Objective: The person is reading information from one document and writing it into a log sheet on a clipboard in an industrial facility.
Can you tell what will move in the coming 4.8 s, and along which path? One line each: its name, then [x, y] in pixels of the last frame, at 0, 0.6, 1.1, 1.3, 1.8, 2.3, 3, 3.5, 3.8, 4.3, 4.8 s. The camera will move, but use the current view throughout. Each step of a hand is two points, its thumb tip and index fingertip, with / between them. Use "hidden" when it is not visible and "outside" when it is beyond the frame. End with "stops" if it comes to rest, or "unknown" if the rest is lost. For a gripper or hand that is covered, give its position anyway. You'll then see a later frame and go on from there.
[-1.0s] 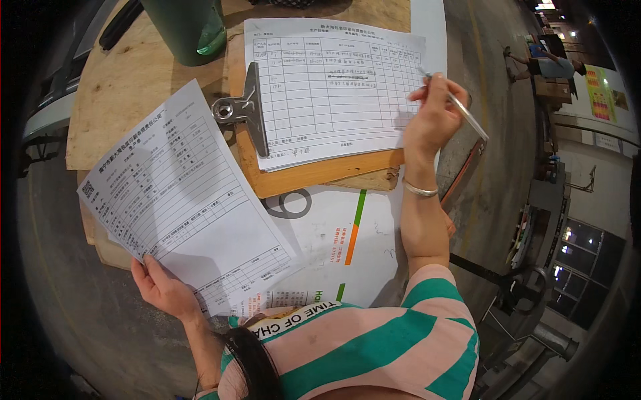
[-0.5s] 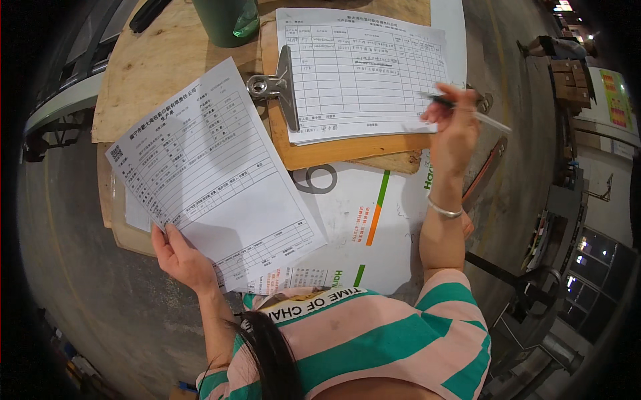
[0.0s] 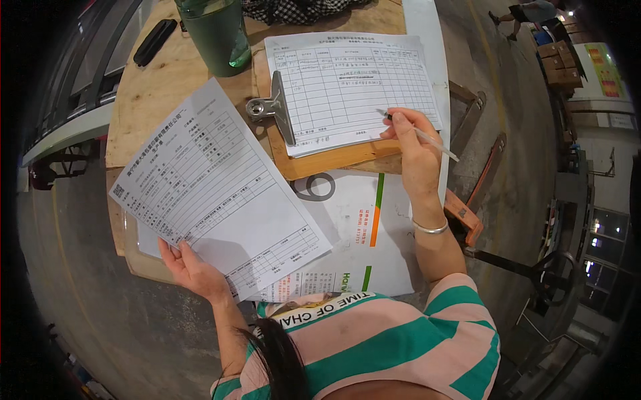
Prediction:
printed order form with QR code: [217, 192] [225, 195] [225, 193] [226, 193] [227, 194] [227, 196] [225, 191] [229, 191] [268, 180] [366, 165] [322, 168]
clear pen with black grip: [419, 134] [356, 72] [375, 68] [355, 72] [348, 74] [347, 77] [461, 149] [327, 183] [367, 169] hidden hidden
left hand: [178, 245]/[165, 233] [183, 241]/[174, 223] [182, 241]/[176, 225] [182, 241]/[176, 225] [183, 242]/[175, 225] [182, 242]/[175, 226] [180, 239]/[173, 221] [181, 233]/[173, 219] [174, 233]/[165, 203] [222, 208]/[207, 189] [229, 206]/[221, 192]
right hand: [396, 119]/[390, 113] [327, 70]/[331, 76] [349, 63]/[351, 69] [330, 68]/[333, 74] [321, 71]/[326, 76] [321, 77]/[328, 84] [450, 127]/[429, 119] [306, 208]/[303, 194] [343, 189]/[337, 194] [420, 199]/[413, 199] [390, 193]/[380, 186]

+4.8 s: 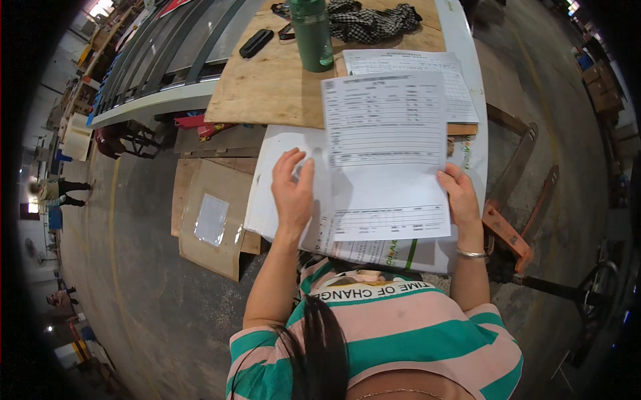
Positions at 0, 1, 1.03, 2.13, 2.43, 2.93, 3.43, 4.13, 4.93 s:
printed order form with QR code: [387, 157] [293, 166] [294, 166] [297, 166] [301, 165] [305, 164] stops
clear pen with black grip: hidden [470, 123] [469, 123] [462, 121] [460, 121] [453, 116] [468, 110] [488, 101] [536, 139]
handwritten log sheet: [411, 64] [411, 64] [411, 64] [411, 64] [415, 89] [414, 88] [423, 55] [416, 84] [452, 91]
left hand: [312, 164]/[306, 156] [251, 180]/[254, 175] [250, 180]/[253, 174] [254, 178]/[250, 168] [257, 176]/[252, 168] [248, 180]/[235, 174] [294, 152]/[282, 138] [362, 121]/[339, 96] [361, 112]/[346, 97]
right hand: [441, 174]/[433, 170] [459, 125]/[476, 123] [458, 125]/[475, 124] [451, 124]/[469, 124] [450, 124]/[466, 118] [445, 121]/[465, 117] [430, 112]/[439, 95] [470, 96]/[468, 105] [522, 125]/[514, 119]

